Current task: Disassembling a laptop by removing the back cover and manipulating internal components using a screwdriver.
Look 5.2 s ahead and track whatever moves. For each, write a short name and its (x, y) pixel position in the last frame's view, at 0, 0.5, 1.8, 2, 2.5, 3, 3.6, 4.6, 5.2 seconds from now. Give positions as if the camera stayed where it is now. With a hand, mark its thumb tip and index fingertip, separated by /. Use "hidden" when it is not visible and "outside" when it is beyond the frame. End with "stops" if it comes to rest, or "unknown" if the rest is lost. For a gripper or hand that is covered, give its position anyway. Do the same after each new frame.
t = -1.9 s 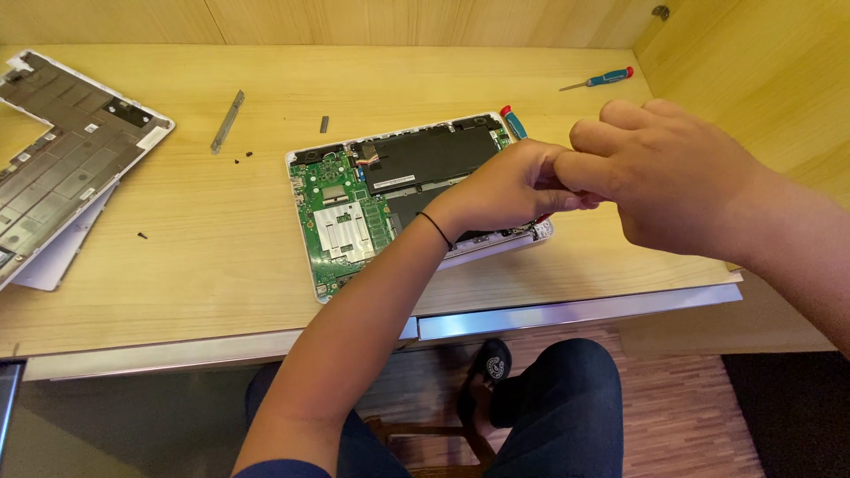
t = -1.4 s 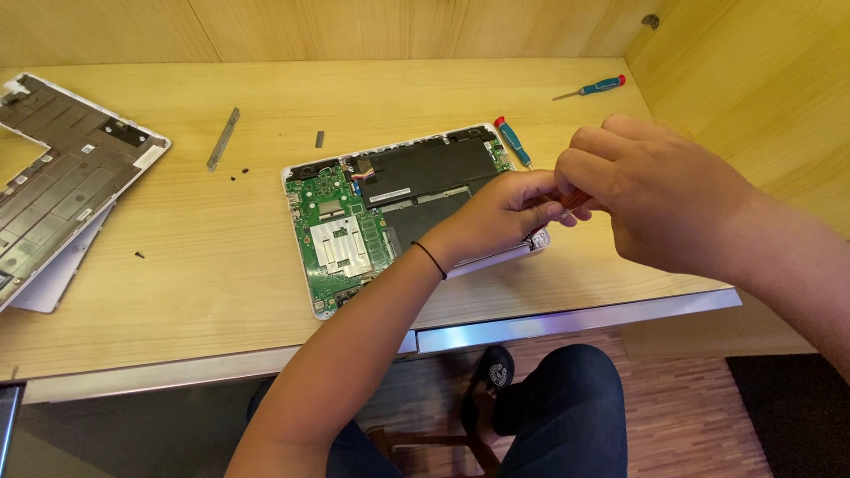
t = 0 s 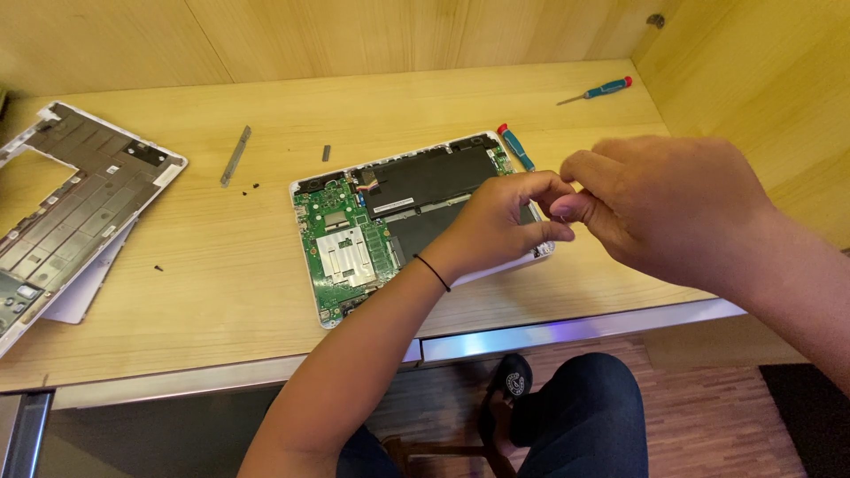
red tester screwdriver: (563, 212) (556, 215) (643, 231) (631, 222) (654, 260) (568, 224) (395, 144) (380, 143) (379, 144)
open white laptop with exposed motherboard: (416, 226) (416, 226) (416, 226) (416, 226) (416, 226) (425, 227) (437, 248) stops
left hand: (576, 237)/(570, 218) (562, 215)/(578, 216) (339, 155)/(342, 153) (224, 199)/(233, 190) (214, 185)/(224, 167) (351, 166)/(369, 168) (357, 196)/(377, 184) (356, 188)/(374, 182) (355, 189)/(375, 183)
right hand: (566, 196)/(596, 201) (596, 203)/(562, 212) (717, 212)/(691, 219) (684, 209)/(654, 216) (723, 238)/(680, 240) (579, 219)/(590, 174) (382, 130)/(410, 75) (369, 127)/(386, 75) (372, 128)/(387, 73)

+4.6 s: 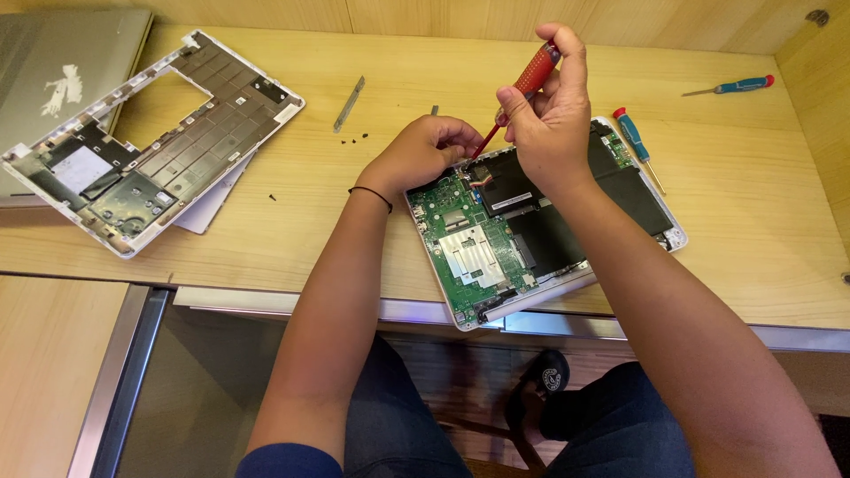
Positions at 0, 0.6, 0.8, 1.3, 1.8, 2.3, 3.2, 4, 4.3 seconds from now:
red tester screwdriver: (513, 106) (510, 107) (505, 107) (482, 123) (469, 131) (466, 134) (460, 138) (462, 127) (456, 135)
left hand: (463, 151)/(483, 149) (462, 152)/(484, 150) (468, 151)/(482, 148) (463, 111)/(481, 119) (483, 132)/(463, 123) (478, 132)/(464, 126) (470, 128)/(470, 133) (473, 127)/(472, 125) (479, 138)/(454, 120)
right hand: (504, 89)/(540, 34) (505, 90)/(540, 33) (498, 94)/(527, 40) (471, 69)/(501, 87) (495, 107)/(483, 92) (481, 109)/(473, 80) (473, 113)/(450, 99) (482, 108)/(481, 91) (475, 115)/(472, 95)

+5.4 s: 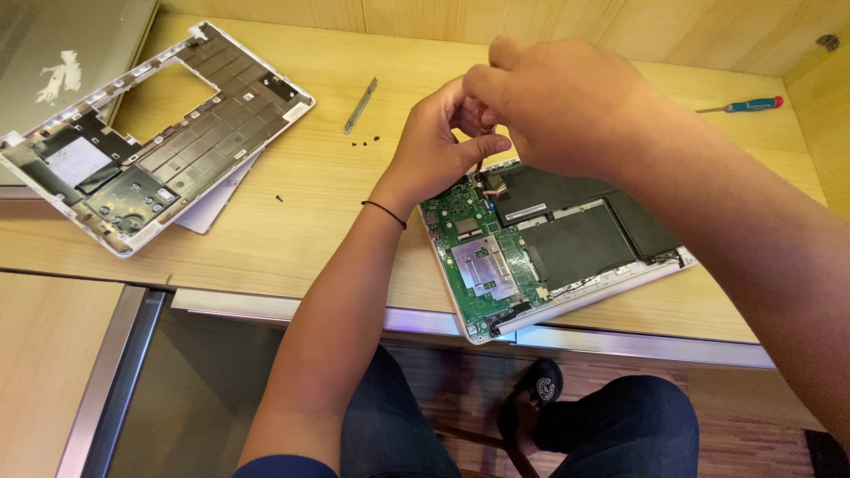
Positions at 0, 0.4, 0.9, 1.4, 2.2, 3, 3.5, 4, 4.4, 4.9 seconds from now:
red tester screwdriver: (481, 135) (480, 146) (466, 121) (481, 144) (496, 125) (490, 141) (627, 90) (652, 131) (657, 147) (659, 131)
open white laptop with exposed motherboard: (550, 243) (550, 243) (550, 243) (550, 243) (550, 243) (550, 243) (554, 234) (553, 233) (556, 233) (535, 256)
left hand: (513, 145)/(484, 124) (491, 137)/(490, 137) (481, 135)/(465, 135) (482, 154)/(487, 152) (490, 138)/(507, 137) (492, 144)/(485, 151) (486, 168)/(484, 156) (481, 173)/(479, 170) (483, 176)/(484, 170) (488, 181)/(496, 171)
right hand: (518, 129)/(492, 104) (491, 128)/(476, 125) (457, 102)/(491, 84) (492, 119)/(503, 108) (515, 131)/(503, 98) (509, 111)/(501, 106) (663, 47)/(674, 37) (695, 95)/(696, 105) (698, 113)/(700, 122) (700, 91)/(739, 69)

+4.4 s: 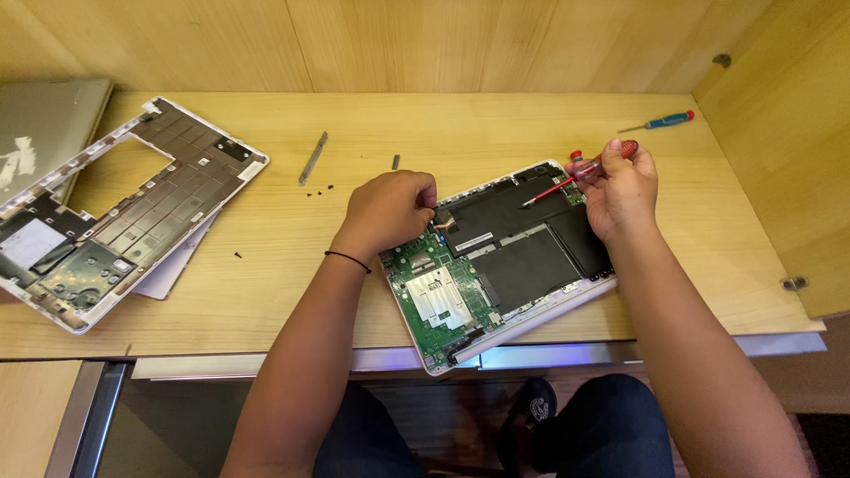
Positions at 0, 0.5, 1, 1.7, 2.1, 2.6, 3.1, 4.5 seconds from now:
red tester screwdriver: (587, 171) (577, 160) (541, 139) (537, 138) (537, 143) (524, 146) (503, 191) (511, 194)
open white laptop with exposed motherboard: (498, 263) (483, 286) (487, 284) (489, 284) (487, 287) (489, 289) stops
left hand: (427, 216)/(428, 211) (432, 220)/(439, 210) (469, 241)/(483, 213) (468, 233)/(482, 213) (468, 243)/(482, 215) (467, 250)/(477, 215) (485, 197)/(503, 166) (503, 181)/(504, 177)
right hand: (615, 139)/(619, 145) (602, 124)/(632, 102) (545, 113)/(571, 75) (541, 114)/(558, 76) (541, 118)/(559, 77) (518, 126)/(530, 83) (512, 181)/(513, 174) (529, 180)/(496, 159)

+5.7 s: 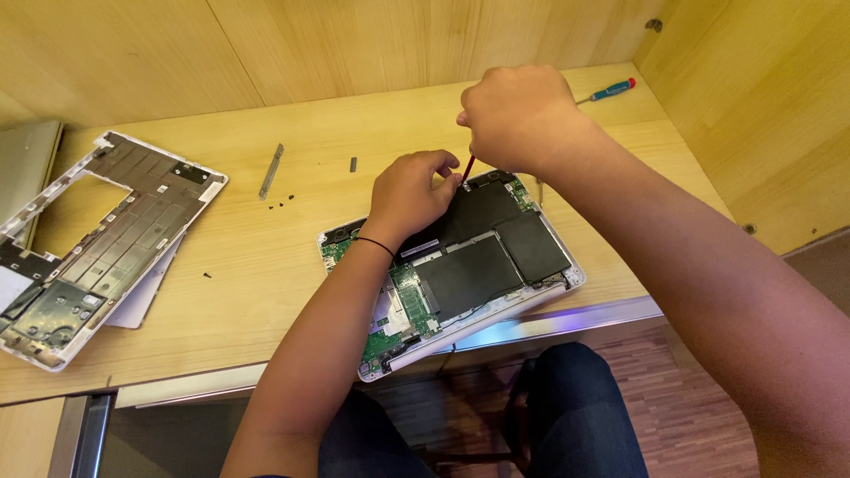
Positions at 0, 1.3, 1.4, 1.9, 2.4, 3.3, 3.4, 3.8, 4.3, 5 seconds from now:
red tester screwdriver: (471, 159) (584, 152) (580, 153) (594, 147) (576, 152) (638, 175) (625, 179) (601, 164) (590, 161) (548, 184)
left hand: (455, 178)/(457, 171) (469, 245)/(454, 191) (469, 246)/(452, 190) (469, 244)/(455, 186) (470, 247)/(455, 190) (472, 245)/(461, 191) stops
right hand: (469, 132)/(479, 121) (612, 149)/(606, 145) (611, 149)/(604, 148) (624, 146)/(617, 149) (589, 165)/(598, 152) (670, 163)/(688, 144) (647, 163)/(674, 134) (620, 155)/(637, 117) (605, 148)/(616, 110) (564, 159)/(531, 165)

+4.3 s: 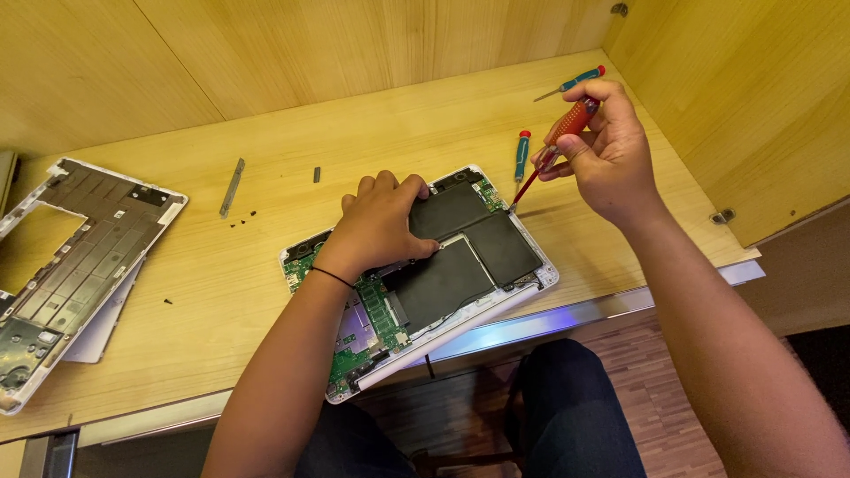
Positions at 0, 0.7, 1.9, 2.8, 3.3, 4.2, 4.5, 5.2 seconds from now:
red tester screwdriver: (547, 157) (506, 184) (513, 182) (527, 168) (574, 138) (550, 166) (548, 165) (529, 165)
left hand: (433, 249)/(423, 202) (433, 249)/(423, 199) (522, 190)/(515, 184) (536, 187)/(533, 176) (510, 188)/(516, 161) (495, 191)/(505, 179) (495, 189)/(504, 177) (534, 194)/(523, 179)
right hand: (562, 142)/(568, 101) (520, 156)/(487, 165) (518, 164)/(533, 139) (568, 169)/(527, 145) (592, 118)/(606, 121) (554, 149)/(553, 149) (555, 146)/(555, 146) (525, 130)/(549, 139)

